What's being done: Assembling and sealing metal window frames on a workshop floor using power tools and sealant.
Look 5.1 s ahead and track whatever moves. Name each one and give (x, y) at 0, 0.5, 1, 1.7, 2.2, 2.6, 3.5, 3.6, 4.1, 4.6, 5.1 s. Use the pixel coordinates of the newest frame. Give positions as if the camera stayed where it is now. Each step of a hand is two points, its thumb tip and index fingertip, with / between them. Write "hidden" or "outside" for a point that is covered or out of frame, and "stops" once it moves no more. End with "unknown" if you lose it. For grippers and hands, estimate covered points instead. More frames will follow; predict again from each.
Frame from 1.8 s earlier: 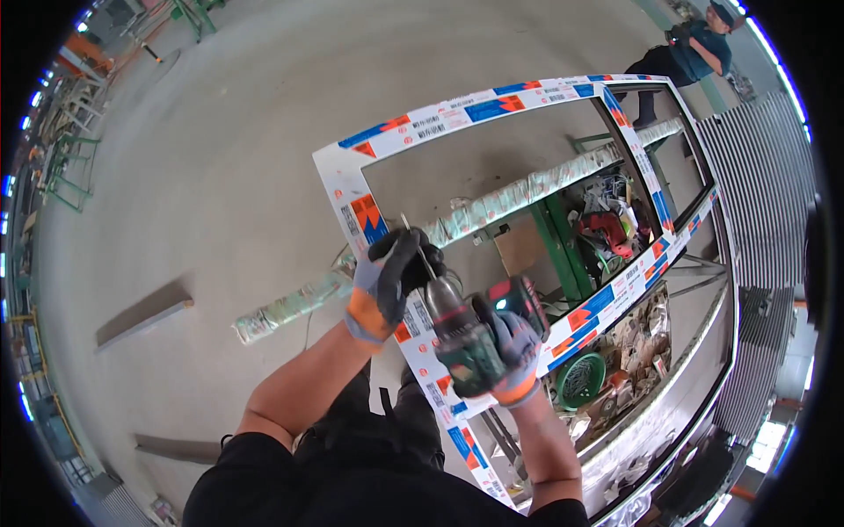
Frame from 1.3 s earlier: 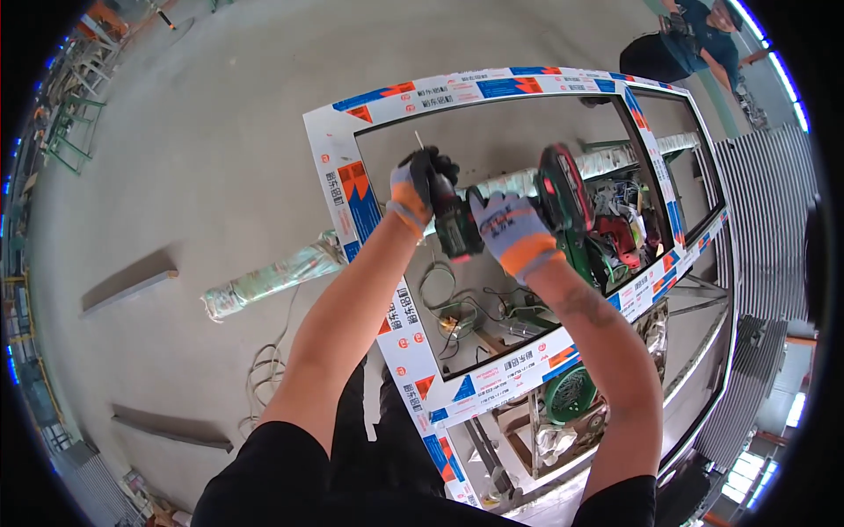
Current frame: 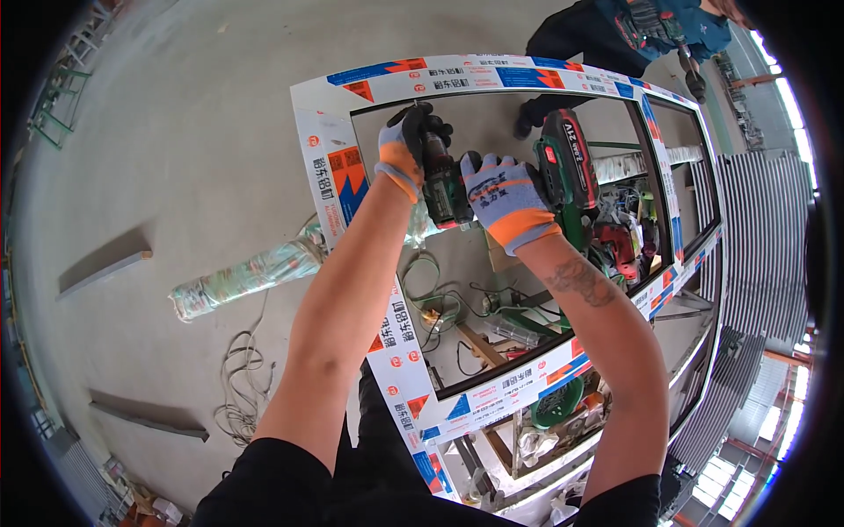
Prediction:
green and red cordless drill: (491, 182) (490, 182) (486, 179) (489, 179) (488, 177) (489, 174) (493, 172) (494, 173) (485, 163) (498, 161) (494, 148)
left hand: (421, 106)/(429, 108) (420, 108)/(428, 115) (420, 107)/(426, 110) (422, 118)/(431, 127) (435, 156)/(442, 158) (426, 153)/(437, 154) (430, 152)/(440, 155) (426, 150)/(441, 153) (432, 154)/(449, 160) (437, 158)/(457, 158) (433, 152)/(450, 148)
right hand: (483, 182)/(476, 156) (483, 183)/(473, 157) (481, 184)/(471, 157) (483, 182)/(475, 160) (481, 180)/(472, 156) (479, 178)/(475, 157) (481, 189)/(473, 151) (481, 190)/(474, 150) (474, 164)/(475, 151) (478, 163)/(477, 146) (477, 148)/(475, 131)

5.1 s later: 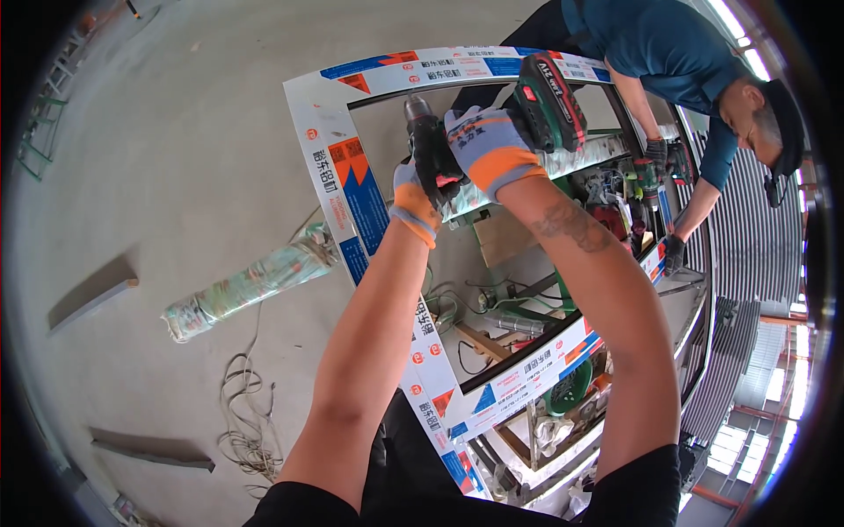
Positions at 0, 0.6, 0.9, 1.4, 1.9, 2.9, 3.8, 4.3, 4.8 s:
green and red cordless drill: (480, 134) (462, 129) (462, 128) (478, 151) (562, 386) (541, 421) (553, 419) stops
left hand: (420, 143)/(435, 139) (410, 127)/(426, 128) (406, 120)/(427, 127) (397, 127)/(443, 135) (465, 186)/(446, 197) (389, 288)/(398, 263) (388, 309)/(400, 287) (433, 322)/(435, 300) (355, 76)/(359, 67)
right hand: (465, 135)/(460, 118) (447, 129)/(447, 114) (440, 131)/(442, 115) (466, 158)/(464, 143) (543, 393)/(572, 358) (550, 417)/(549, 424) (560, 419)/(571, 420) (487, 458)/(495, 453) (491, 447)/(493, 445)

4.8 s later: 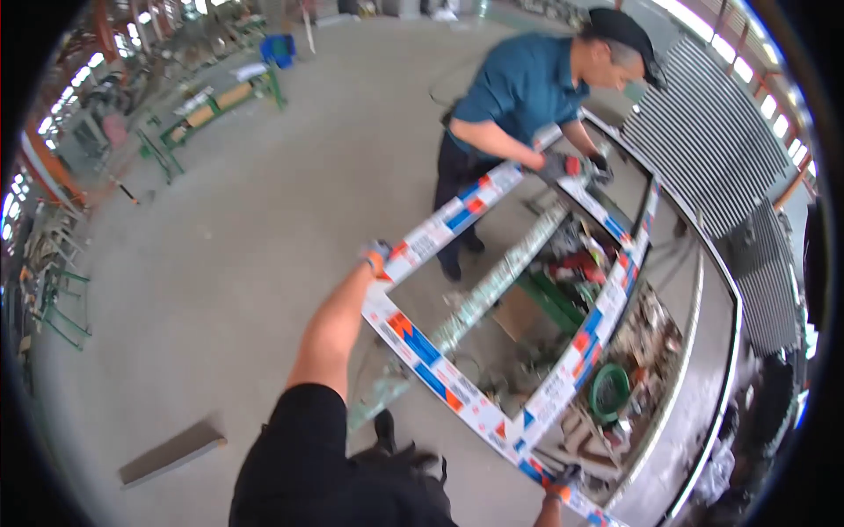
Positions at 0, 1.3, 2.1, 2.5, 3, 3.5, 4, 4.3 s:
left hand: (366, 252)/(365, 244) (399, 256)/(391, 247) (426, 334)/(423, 324) (416, 331)/(413, 323) stops

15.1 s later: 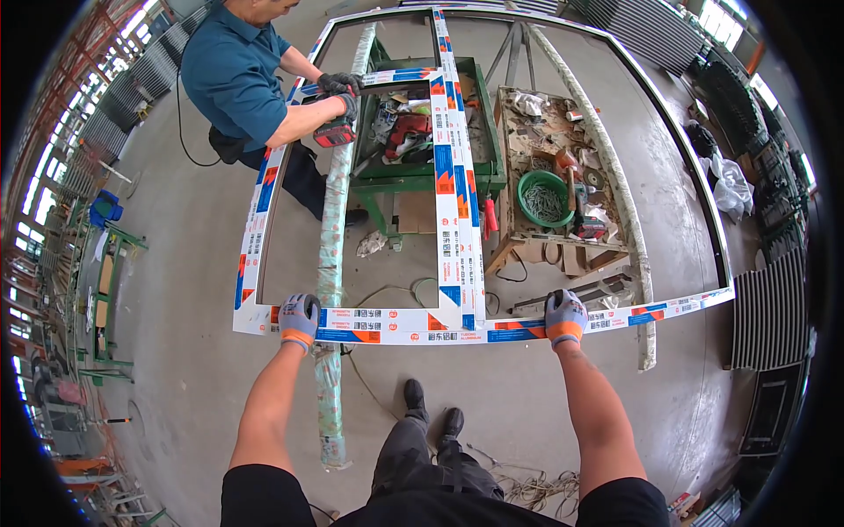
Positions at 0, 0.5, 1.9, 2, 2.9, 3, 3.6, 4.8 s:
right hand: (553, 296)/(556, 297) (552, 296)/(556, 299) (553, 295)/(556, 298) (553, 295)/(556, 297) (553, 296)/(556, 299) (552, 297)/(556, 300) (553, 299)/(557, 303) (584, 326)/(580, 322)

